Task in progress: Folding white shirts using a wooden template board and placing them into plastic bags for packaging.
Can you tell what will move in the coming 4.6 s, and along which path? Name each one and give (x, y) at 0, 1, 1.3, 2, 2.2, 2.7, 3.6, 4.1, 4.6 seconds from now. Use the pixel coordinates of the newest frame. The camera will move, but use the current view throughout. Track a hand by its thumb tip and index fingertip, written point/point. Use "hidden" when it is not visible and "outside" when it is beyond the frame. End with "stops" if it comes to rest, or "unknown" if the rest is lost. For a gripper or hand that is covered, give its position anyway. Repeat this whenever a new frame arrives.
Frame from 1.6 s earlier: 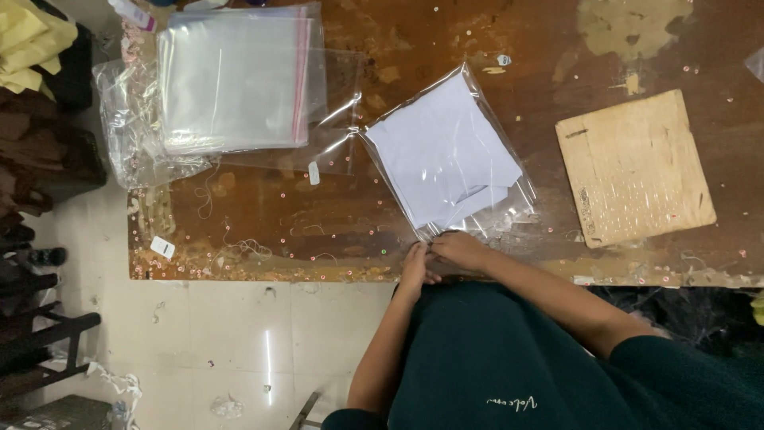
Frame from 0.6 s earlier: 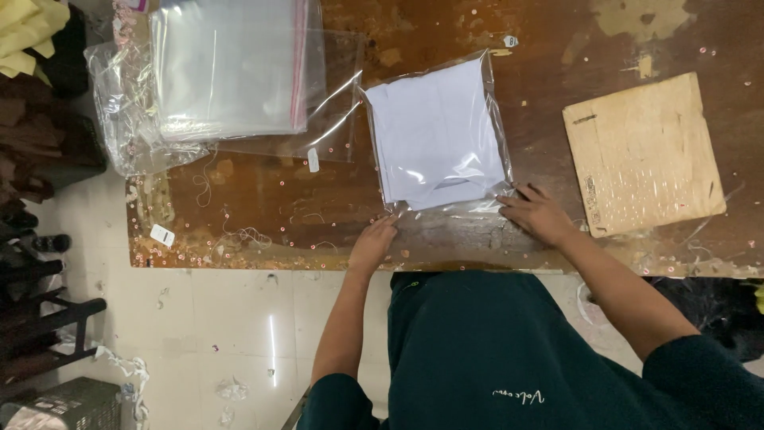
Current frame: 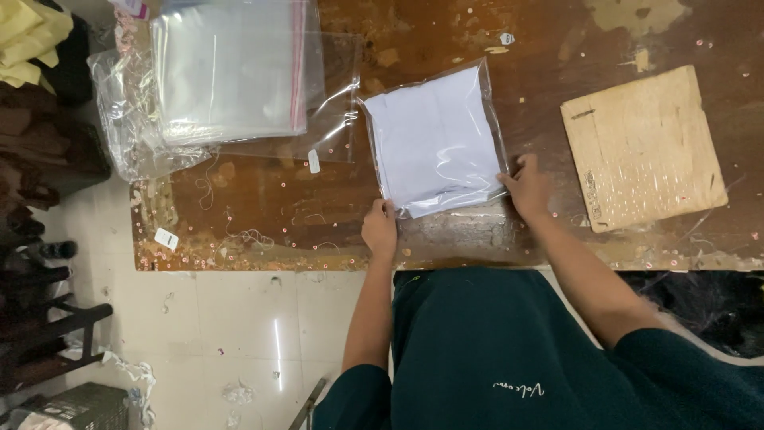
folded white shirt in clear bag: (436, 141) (456, 152) (449, 101) hidden hidden hidden hidden hidden hidden
left hand: (387, 205)/(383, 207) (434, 173)/(436, 167) (385, 157)/(389, 158) (436, 195)/(429, 178) (452, 222)/(448, 198) (498, 306)/(517, 288) outside outside outside
right hand: (501, 178)/(514, 168) (449, 243)/(455, 246) (428, 183)/(437, 187) (470, 201)/(463, 168) (471, 234)/(468, 202) (506, 315)/(522, 295) outside outside outside

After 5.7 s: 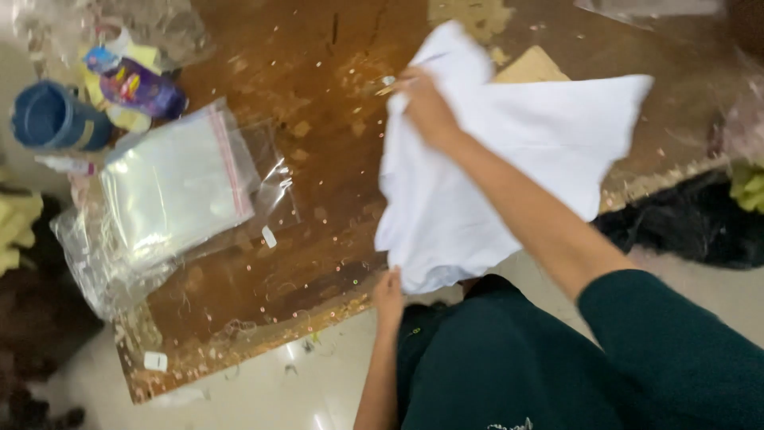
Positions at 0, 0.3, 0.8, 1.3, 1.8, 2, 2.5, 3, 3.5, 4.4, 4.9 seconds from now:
white short-sleeved shirt: (495, 167) (393, 166) (385, 145) (356, 125) (255, 125) (255, 125) (255, 125) (255, 125) (410, 221) (420, 176) (361, 161)
wooden template board: (531, 69) (531, 69) (531, 69) (518, 106) (448, 86) (377, 208) (351, 220) (361, 220) (352, 216) stops
left hand: (399, 272)/(400, 269) (358, 259)/(341, 250) (363, 177)/(349, 163) (362, 240)/(342, 229) (305, 243)/(302, 235) (300, 255)/(300, 247) (302, 255)/(293, 247) (305, 258)/(292, 251) (400, 317)/(385, 303) (390, 263)/(386, 255) (392, 271)/(385, 258)
right hand: (413, 112)/(397, 92) (390, 191)/(384, 168) (482, 147)/(493, 125) (553, 111)/(602, 108) (487, 62)/(495, 57) (362, 158)/(369, 152) (368, 218)/(368, 201) (478, 254)/(482, 231) (529, 235)/(545, 241) (460, 243)/(459, 227) (436, 207)/(439, 195)

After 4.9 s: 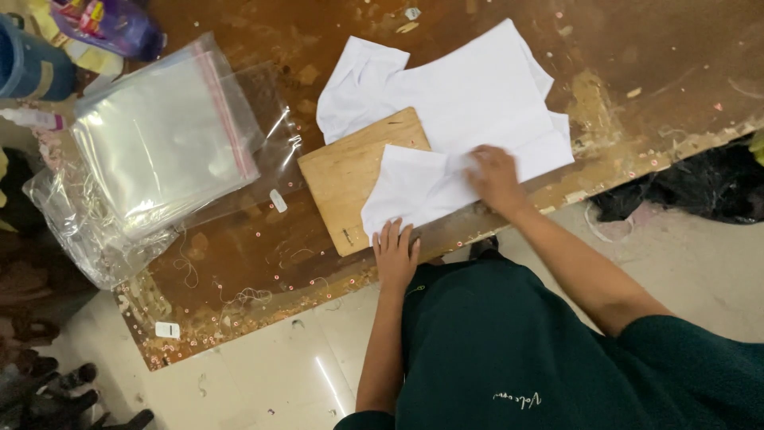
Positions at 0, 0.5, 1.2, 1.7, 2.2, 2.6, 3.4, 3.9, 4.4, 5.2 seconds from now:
white short-sleeved shirt: (451, 131) (413, 85) outside (425, 75) (426, 102) (448, 73) (454, 111) (340, 127) (235, 190) (243, 169)
wooden template board: (358, 179) (358, 179) (358, 179) (358, 179) (358, 179) (358, 179) (358, 179) (358, 179) (358, 179) (403, 160)
left hand: (417, 238)/(410, 224) (347, 176)/(342, 167) (338, 93)/(331, 99) (350, 159)/(349, 159) (364, 162)/(363, 160) (406, 170)/(396, 152) (567, 153)/(559, 147) (468, 196)/(471, 196) (358, 238)/(366, 236) (359, 232)/(358, 239)
right hand: (468, 166)/(472, 153) (461, 121)/(459, 110) (488, 38)/(487, 32) (515, 85)/(516, 76) (415, 123)/(411, 116) (436, 137)/(428, 118) (528, 50)/(534, 45) (414, 79)/(410, 83) (333, 138)/(332, 139) (381, 102)/(370, 91)

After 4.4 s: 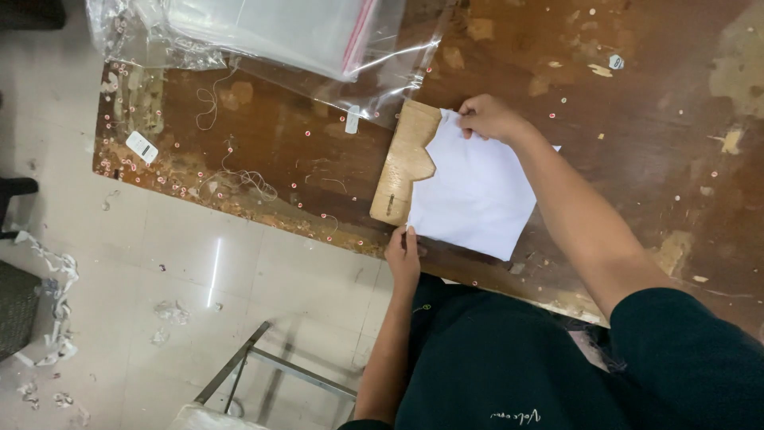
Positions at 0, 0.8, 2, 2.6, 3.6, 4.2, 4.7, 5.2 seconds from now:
white short-sleeved shirt: (475, 189) (495, 168) (530, 182) (523, 183) (575, 195) (607, 199) (611, 275) (667, 238)
wooden template board: (403, 161) (506, 198) (542, 263) (709, 228) stops
clear plastic bag: (388, 66) (388, 66) (388, 66) (388, 66) (388, 66) (402, 75) (480, 173) (495, 173)
left hand: (408, 230)/(414, 231) (430, 237)/(424, 242) (514, 175)/(529, 161) (477, 212)/(442, 198) (588, 244)/(595, 221) (444, 143)/(440, 137) (547, 233)/(547, 207) (608, 239)/(611, 227)
right hand: (463, 125)/(459, 124) (558, 149)/(550, 125) (563, 289)/(557, 290) (704, 256)/(720, 254) (568, 201)/(563, 202) (618, 202)/(611, 206) (622, 281)/(619, 282) (680, 246)/(673, 242)

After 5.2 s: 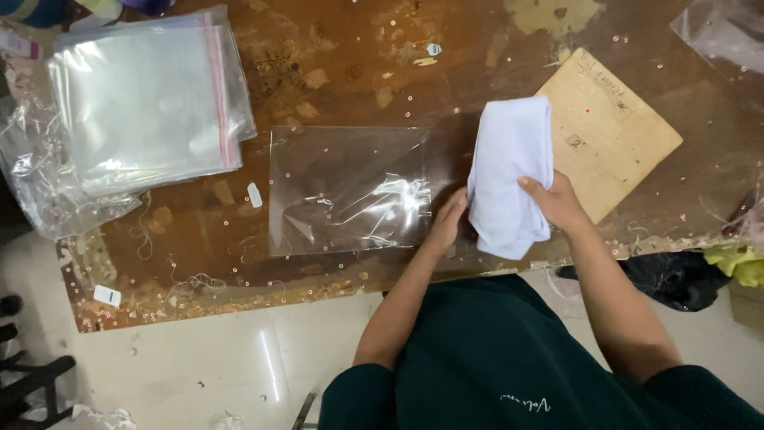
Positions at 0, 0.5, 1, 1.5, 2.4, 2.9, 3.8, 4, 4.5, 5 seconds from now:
white short-sleeved shirt: (511, 177) (500, 215) (454, 217) (419, 192) (420, 184) (427, 165) (413, 164) (413, 162) (412, 162) (391, 131)
clear plastic bag: (350, 191) (346, 197) (345, 189) (388, 200) (418, 183) (414, 160) (407, 150) (405, 151) (405, 149) (400, 143)
left hand: (464, 201)/(471, 187) (427, 218)/(420, 195) (403, 195)/(415, 180) (473, 250)/(478, 240) (392, 221)/(368, 212) (442, 187)/(436, 166) (400, 241)/(401, 232) (400, 234)/(401, 225) (406, 239)/(408, 222) (395, 243)/(382, 222)
right hand: (520, 180)/(520, 177) (508, 235)/(505, 220) (480, 233)/(466, 223) (450, 222)/(449, 217) (415, 243)/(404, 217) (442, 211)/(449, 196) (435, 255)/(428, 239) (428, 259)/(421, 244) (419, 231)/(414, 207) (407, 198)/(406, 170)

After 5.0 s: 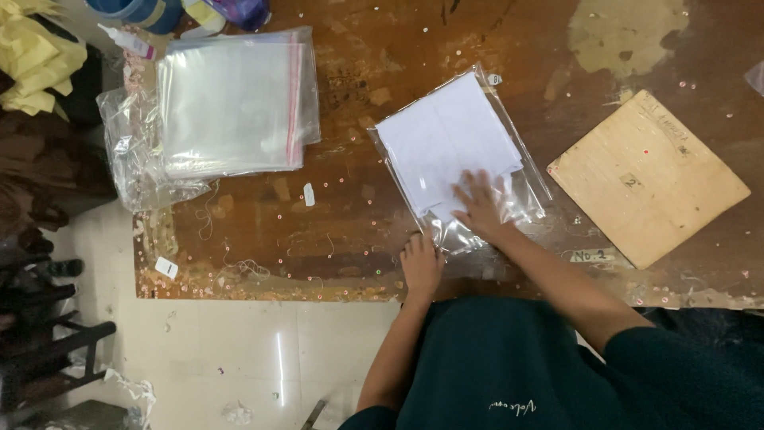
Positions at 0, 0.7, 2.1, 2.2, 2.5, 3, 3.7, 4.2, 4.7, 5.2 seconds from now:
white short-sleeved shirt: (449, 146) (462, 147) (448, 166) (451, 167) (451, 171) (462, 172) outside outside outside hidden
clear plastic bag: (457, 158) (464, 159) (448, 166) (451, 167) (454, 171) (464, 173) outside outside outside hidden
left hand: (437, 253)/(427, 231) (421, 252)/(427, 245) (403, 225)/(400, 229) (404, 224)/(395, 224) (453, 244)/(451, 219) (424, 235)/(431, 214) (427, 201)/(432, 188) (483, 262)/(487, 237) (516, 380)/(546, 374) outside
right hand: (454, 212)/(456, 185) (428, 258)/(429, 253) (519, 211)/(520, 217) (521, 211)/(526, 212) (463, 241)/(456, 215) (469, 242)/(453, 240) (456, 19)/outside (487, 268)/(482, 245) (511, 378)/(532, 363) outside

